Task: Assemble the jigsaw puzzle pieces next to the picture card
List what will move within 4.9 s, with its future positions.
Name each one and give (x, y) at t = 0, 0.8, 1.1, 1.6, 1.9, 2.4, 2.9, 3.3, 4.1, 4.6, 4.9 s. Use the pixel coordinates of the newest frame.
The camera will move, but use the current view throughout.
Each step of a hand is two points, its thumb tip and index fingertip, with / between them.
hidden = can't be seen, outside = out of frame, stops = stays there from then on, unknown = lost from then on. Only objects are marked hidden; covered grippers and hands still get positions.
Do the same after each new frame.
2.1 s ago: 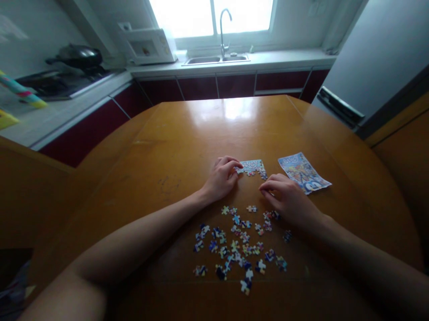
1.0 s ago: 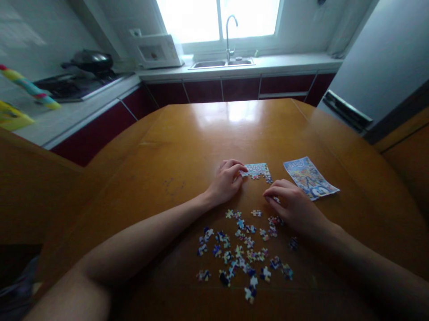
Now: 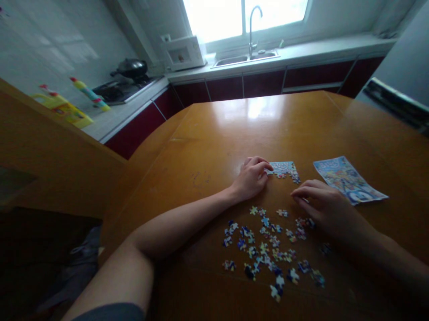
right hand: (296, 198)/(292, 201) (296, 198)/(292, 201) (296, 200)/(292, 202) (295, 201)/(291, 203) (293, 203)/(289, 206) (292, 203)/(289, 207) (291, 204)/(288, 207) (291, 206)/(287, 210) (311, 194)/(304, 197) (315, 197)/(302, 203) (315, 199)/(303, 204)

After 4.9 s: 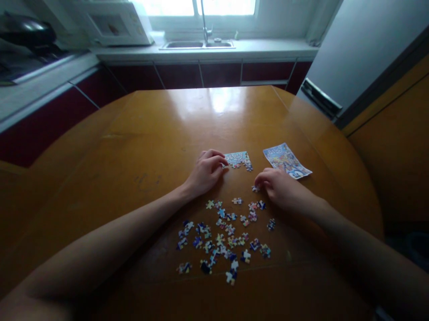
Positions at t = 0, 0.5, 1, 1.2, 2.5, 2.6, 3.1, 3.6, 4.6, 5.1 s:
cream and blue puzzle piece: (237, 202) (237, 202) (237, 202) (237, 202) (237, 202) (237, 202) (234, 202) (235, 205) (241, 176) (242, 177)
left hand: (222, 165)/(228, 167) (222, 165)/(228, 167) (222, 165)/(228, 167) (222, 165)/(228, 167) (221, 166)/(228, 168) (222, 166)/(228, 168) (222, 165)/(227, 167) (222, 165)/(227, 168) (231, 176)/(234, 169) (235, 177)/(235, 176)
right hand: (264, 185)/(255, 191) (263, 189)/(255, 193) (263, 191)/(259, 197) (264, 191)/(260, 197) (243, 194)/(240, 201) (241, 197)/(240, 202) (237, 200)/(239, 204) (239, 203)/(239, 202) (246, 175)/(242, 174) (243, 178)/(244, 173)

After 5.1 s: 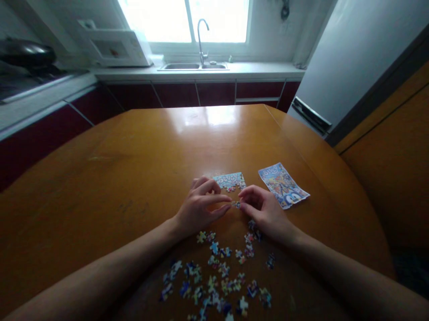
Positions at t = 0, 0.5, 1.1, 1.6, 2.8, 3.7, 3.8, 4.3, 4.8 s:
cream and blue puzzle piece: (237, 204) (234, 203) (231, 206) (234, 206) (234, 207) (245, 193) (243, 195) (231, 217) (231, 216)
left hand: (229, 204)/(230, 203) (227, 204)/(228, 205) (226, 205)/(226, 207) (228, 203)/(227, 206) (229, 207)/(228, 208) (215, 192)/(223, 195) (212, 187)/(220, 192) (211, 183)/(220, 190) (212, 182)/(220, 190)
right hand: (239, 206)/(239, 200) (238, 205)/(239, 202) (238, 207)/(236, 210) (239, 206)/(237, 210) (240, 208)/(238, 209) (250, 194)/(251, 197) (249, 196)/(249, 200) (242, 216)/(238, 221) (258, 193)/(255, 196)

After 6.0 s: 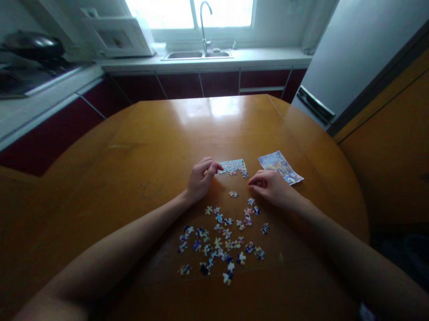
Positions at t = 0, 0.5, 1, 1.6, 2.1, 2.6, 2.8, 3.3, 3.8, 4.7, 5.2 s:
pink and white puzzle piece: (240, 225) (240, 225) (240, 225) (242, 194) (244, 175) (244, 177) stops
right hand: (251, 188)/(249, 189) (245, 203)/(243, 207) (241, 225)/(243, 225) (239, 226)/(237, 229) (250, 177)/(244, 179) (248, 179)/(247, 180) (249, 179)/(246, 181) (256, 174)/(249, 175) (254, 178)/(244, 181) (253, 178)/(246, 181) (254, 178)/(248, 180)

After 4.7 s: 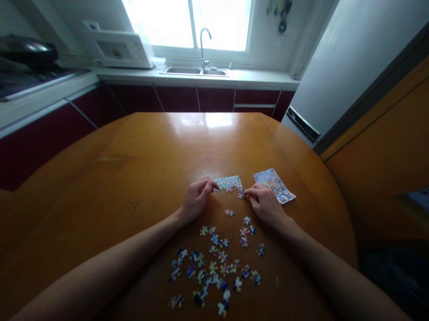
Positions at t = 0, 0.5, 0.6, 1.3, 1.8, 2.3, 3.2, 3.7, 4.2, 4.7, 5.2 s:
yellow-green puzzle piece: (213, 267) (213, 267) (213, 267) (213, 267) (213, 267) (213, 267) (213, 267) (214, 269) (214, 267) (214, 268) (223, 237)
left hand: (212, 182)/(218, 191) (209, 177)/(215, 186) (208, 177)/(215, 186) (205, 176)/(213, 185) (204, 214)/(206, 214) (199, 232)/(199, 234) (214, 283)/(219, 266) (210, 275)/(213, 271) (209, 271)/(213, 270) (212, 274)/(213, 269) (212, 271)/(211, 273)

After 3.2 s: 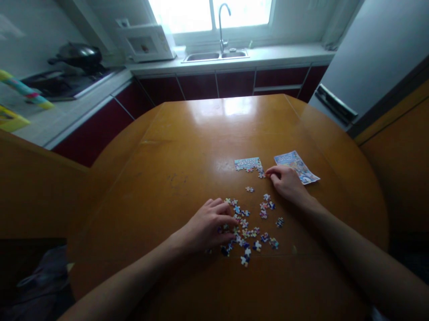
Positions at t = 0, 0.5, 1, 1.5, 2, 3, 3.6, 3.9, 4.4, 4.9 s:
yellow-green puzzle piece: (236, 231) (235, 231) (236, 230) (236, 231) (244, 207) (257, 169) stops
left hand: (236, 240)/(240, 229) (233, 234)/(235, 232) (232, 231)/(235, 231) (234, 234)/(235, 230) (234, 232)/(233, 233) (254, 169)/(255, 168) (254, 173)/(254, 171) (255, 174)/(254, 171) (255, 174)/(257, 172) (255, 174)/(258, 171)
right hand: (272, 174)/(265, 176) (271, 175)/(265, 176) (271, 175)/(265, 176) (271, 175)/(265, 177) (271, 174)/(265, 177) (258, 170)/(258, 172) (257, 173)/(256, 168) (257, 173)/(255, 170) (256, 172)/(258, 173) (260, 169)/(257, 169)

